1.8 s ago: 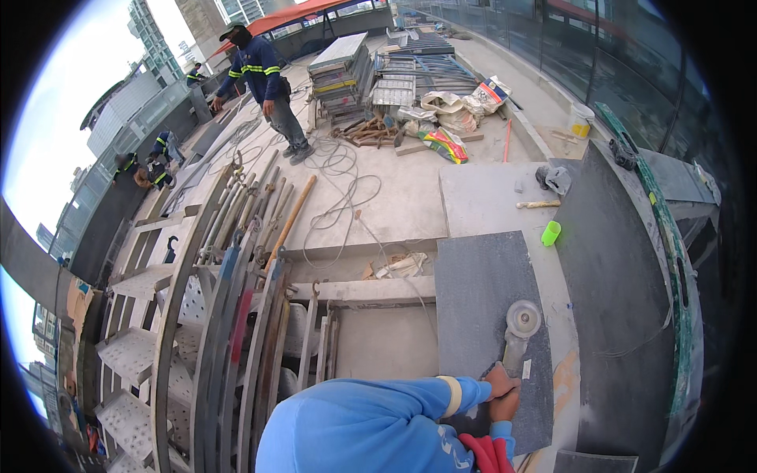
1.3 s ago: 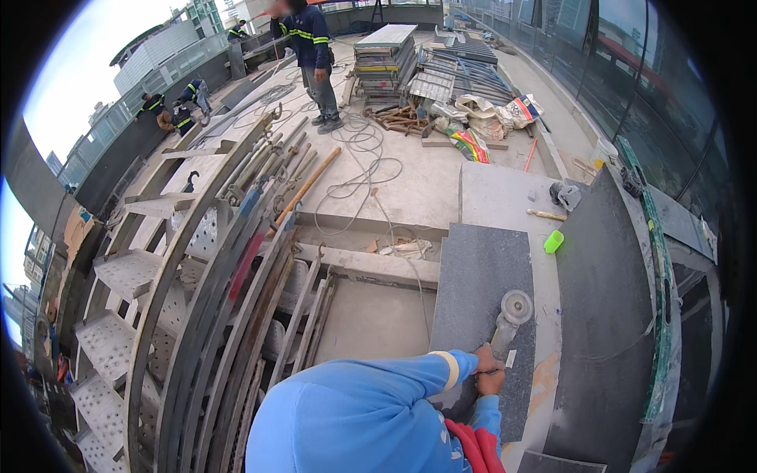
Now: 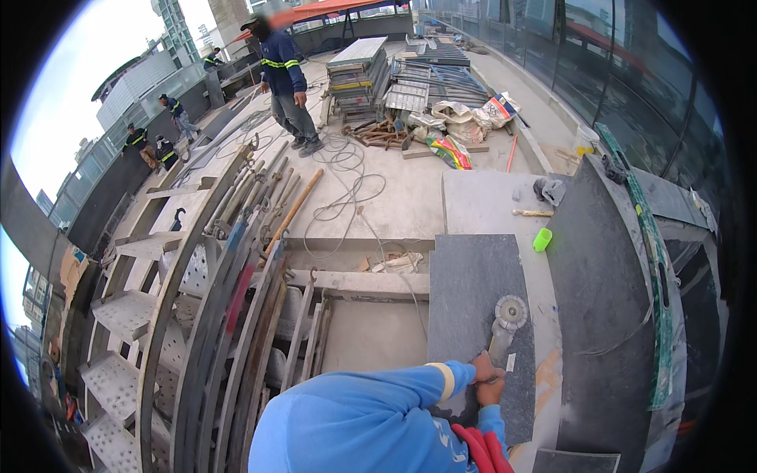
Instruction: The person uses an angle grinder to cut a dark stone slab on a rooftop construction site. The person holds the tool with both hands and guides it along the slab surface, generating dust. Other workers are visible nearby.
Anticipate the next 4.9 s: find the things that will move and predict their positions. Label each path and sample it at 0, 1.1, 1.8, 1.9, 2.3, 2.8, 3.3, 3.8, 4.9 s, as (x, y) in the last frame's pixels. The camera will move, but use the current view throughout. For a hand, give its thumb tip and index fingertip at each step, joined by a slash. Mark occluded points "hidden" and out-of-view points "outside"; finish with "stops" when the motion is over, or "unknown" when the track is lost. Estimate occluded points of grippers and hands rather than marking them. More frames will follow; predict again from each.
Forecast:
angle grinder: (504, 332) (506, 336) (485, 374) (486, 379) (470, 362) (438, 332) (428, 328) (423, 328) (434, 394)
left hand: (504, 374)/(487, 357) (511, 379)/(505, 365) (488, 407)/(489, 393) (486, 415)/(487, 403) (462, 397)/(466, 388) (427, 367)/(437, 359) (416, 364)/(430, 357) (415, 363)/(428, 357) (432, 363)/(451, 383)
right hand: (477, 374)/(484, 370) (480, 389)/(491, 378) (453, 426)/(465, 411) (447, 418)/(462, 403) (428, 386)/(448, 374) (419, 369)/(441, 358) (409, 364)/(432, 353) (395, 355)/(418, 345) (402, 439)/(431, 434)

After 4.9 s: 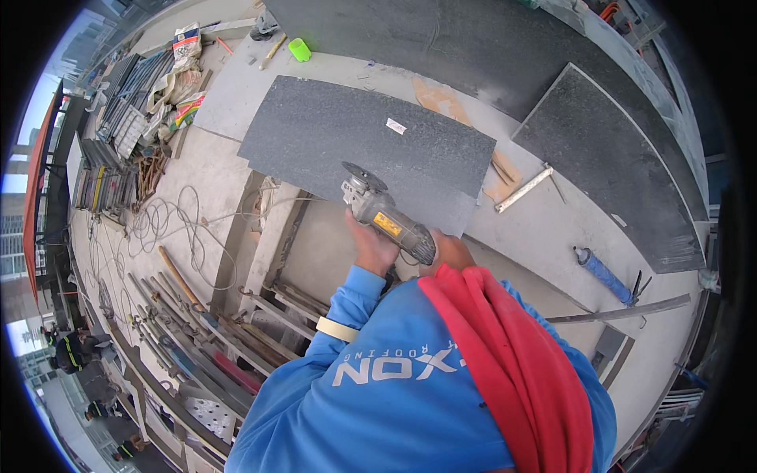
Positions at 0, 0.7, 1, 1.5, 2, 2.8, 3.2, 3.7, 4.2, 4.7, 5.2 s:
angle grinder: (384, 215) (438, 133) (419, 128) (411, 139) (389, 105) (373, 99) (380, 102) (386, 106) (379, 97) (387, 103) (391, 104)
left hand: (348, 204)/(380, 193) (451, 133)/(453, 139) (441, 144)/(448, 145) (425, 150)/(440, 155) (405, 107)/(405, 113) (387, 100)/(392, 107) (393, 103)/(402, 109) (398, 109)/(405, 116) (406, 121)/(404, 94) (421, 128)/(422, 105) (427, 123)/(428, 106)
right hand: (423, 266)/(431, 235) (471, 190)/(475, 168) (452, 183)/(452, 160) (444, 183)/(438, 168) (430, 141)/(426, 110) (407, 133)/(396, 103) (418, 133)/(404, 104) (425, 135)/(409, 103) (420, 127)/(407, 106) (433, 136)/(427, 120) (437, 132)/(431, 114)

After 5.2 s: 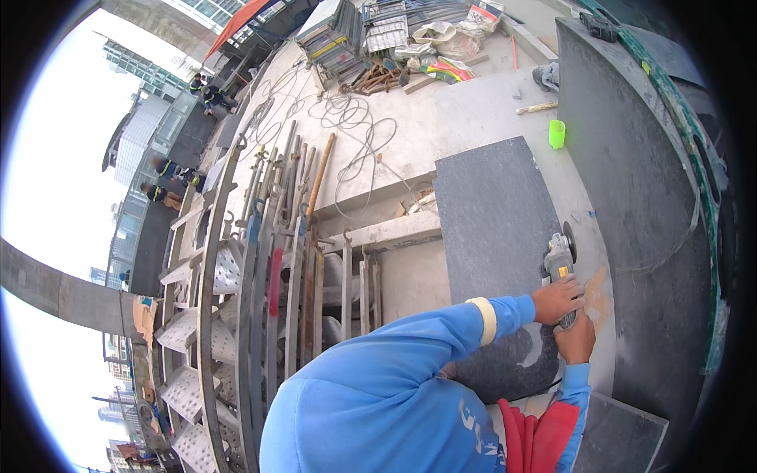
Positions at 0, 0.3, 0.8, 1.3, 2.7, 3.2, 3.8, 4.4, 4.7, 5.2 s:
right hand: (559, 329)/(574, 312) (557, 331)/(571, 316) (554, 341)/(566, 327) (553, 320)/(562, 305) (553, 326)/(561, 313) (554, 329)/(560, 316) (556, 344)/(563, 331) (557, 347)/(564, 335) (553, 331)/(564, 317) (556, 328)/(564, 314)

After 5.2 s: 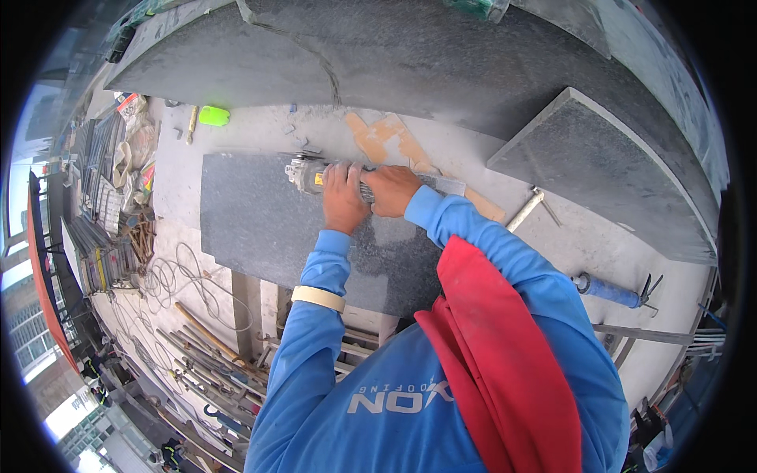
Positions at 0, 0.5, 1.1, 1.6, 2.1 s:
angle grinder: (319, 176) (333, 180) (335, 181) (346, 183) (344, 183)
left hand: (367, 186)/(361, 164) (387, 195)/(378, 169) (388, 197)/(380, 171) (397, 201)/(393, 173) (396, 201)/(389, 172)
right hand: (382, 201)/(372, 186) (403, 208)/(393, 190) (405, 210)/(394, 192) (417, 214)/(406, 196) (416, 213)/(405, 196)

